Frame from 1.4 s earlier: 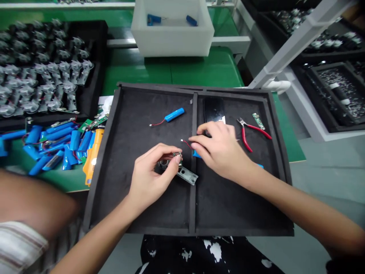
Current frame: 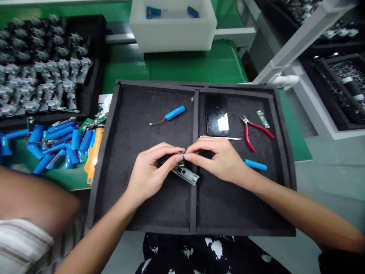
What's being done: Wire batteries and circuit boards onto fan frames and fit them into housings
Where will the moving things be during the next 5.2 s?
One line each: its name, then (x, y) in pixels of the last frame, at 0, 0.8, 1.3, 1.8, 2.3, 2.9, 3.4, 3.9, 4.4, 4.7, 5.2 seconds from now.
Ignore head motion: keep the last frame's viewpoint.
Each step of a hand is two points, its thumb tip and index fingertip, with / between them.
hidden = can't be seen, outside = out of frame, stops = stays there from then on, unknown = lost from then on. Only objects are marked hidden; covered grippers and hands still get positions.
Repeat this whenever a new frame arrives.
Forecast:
black and grey fan frame: (178, 170) (180, 173) (175, 169) (171, 164) stops
small green circuit board: (180, 156) (182, 163) (195, 157) (190, 159) stops
left hand: (181, 158)/(185, 152) (183, 163)/(186, 159) (170, 171)/(177, 147) (165, 166)/(171, 144) (165, 166)/(171, 145) (164, 166)/(170, 144) (165, 168)/(165, 150) stops
right hand: (187, 157)/(186, 158) (185, 161)/(188, 162) (192, 160)/(189, 158) (192, 159)/(192, 161) stops

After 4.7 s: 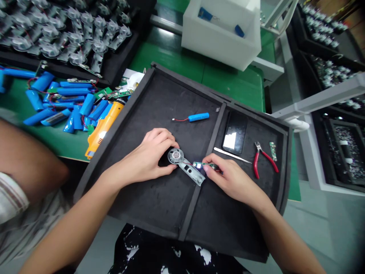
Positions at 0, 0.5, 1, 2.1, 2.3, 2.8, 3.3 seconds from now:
black and grey fan frame: (183, 163) (183, 163) (183, 163) (182, 163) (181, 161) (182, 175) (186, 192)
small green circuit board: (203, 165) (203, 165) (203, 165) (204, 165) (202, 166) (201, 189) (198, 227)
left hand: (175, 164)/(179, 151) (175, 164)/(179, 151) (175, 165)/(179, 152) (175, 168)/(179, 150) (175, 171)/(179, 148) (188, 181)/(190, 154) (199, 193)/(185, 168)
right hand: (205, 167)/(203, 168) (204, 167)/(204, 169) (204, 167)/(204, 169) (204, 167)/(204, 169) (203, 167)/(202, 173) (190, 193)/(193, 205) (186, 255)/(189, 231)

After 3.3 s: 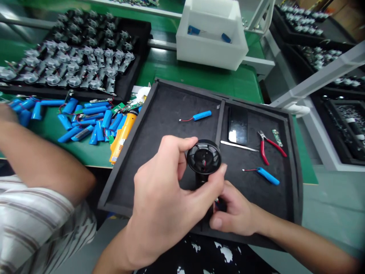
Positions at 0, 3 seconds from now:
black and grey fan frame: (204, 164) (210, 178)
left hand: (213, 165)/(200, 146) (208, 186)/(201, 145)

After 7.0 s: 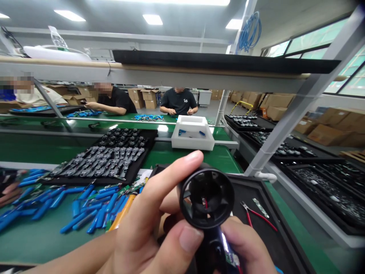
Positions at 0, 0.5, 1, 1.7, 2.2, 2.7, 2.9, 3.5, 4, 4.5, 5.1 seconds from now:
black and grey fan frame: (209, 213) hidden hidden (174, 227) (155, 242) (148, 239) (148, 235) (174, 217) (185, 238) (199, 224) (191, 221)
small green circuit board: (229, 256) (228, 258) (227, 268) (195, 232) (173, 244) (171, 240) (170, 238) (165, 233) (171, 245) (176, 242) (179, 239)
blue battery with wire lead: hidden hidden hidden hidden hidden hidden hidden (158, 244) (162, 255) hidden hidden
right hand: outside/(198, 258) outside/(190, 257) outside/(193, 273) (194, 239)/(195, 242) (176, 240)/(164, 224) (179, 234)/(173, 240) (175, 235)/(173, 235) (181, 233)/(173, 225) (190, 248)/(182, 226) (197, 235)/(192, 221) (253, 218)/(260, 228)

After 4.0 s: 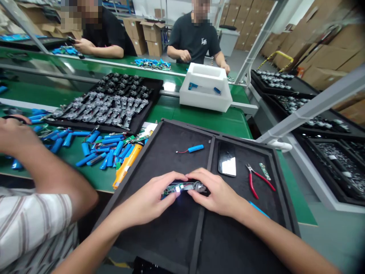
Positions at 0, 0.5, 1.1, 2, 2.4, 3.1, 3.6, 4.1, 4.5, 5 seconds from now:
red-handled cutting pliers: (255, 177) (255, 177) (253, 176) (199, 202) (200, 200) (200, 199) (200, 199) (200, 198) stops
black and grey fan frame: (191, 187) (206, 177) (198, 174) stops
small green circuit board: (174, 189) (178, 187) (181, 185) (181, 183) (181, 182) (182, 182) stops
left hand: (176, 193)/(187, 179) (184, 188)/(181, 177) (184, 187)/(183, 187) (184, 185)/(185, 186) (184, 185)/(185, 185) (184, 185)/(186, 185) (184, 186)/(186, 186) (185, 186)/(188, 186) (186, 187)/(187, 186) (184, 184)/(185, 186)
right hand: (191, 193)/(185, 176) (199, 185)/(195, 173) (255, 178)/(259, 187) (202, 213)/(195, 209) (200, 207)/(197, 210) (201, 205)/(200, 211) (199, 204)/(199, 210) (200, 204)/(202, 211) stops

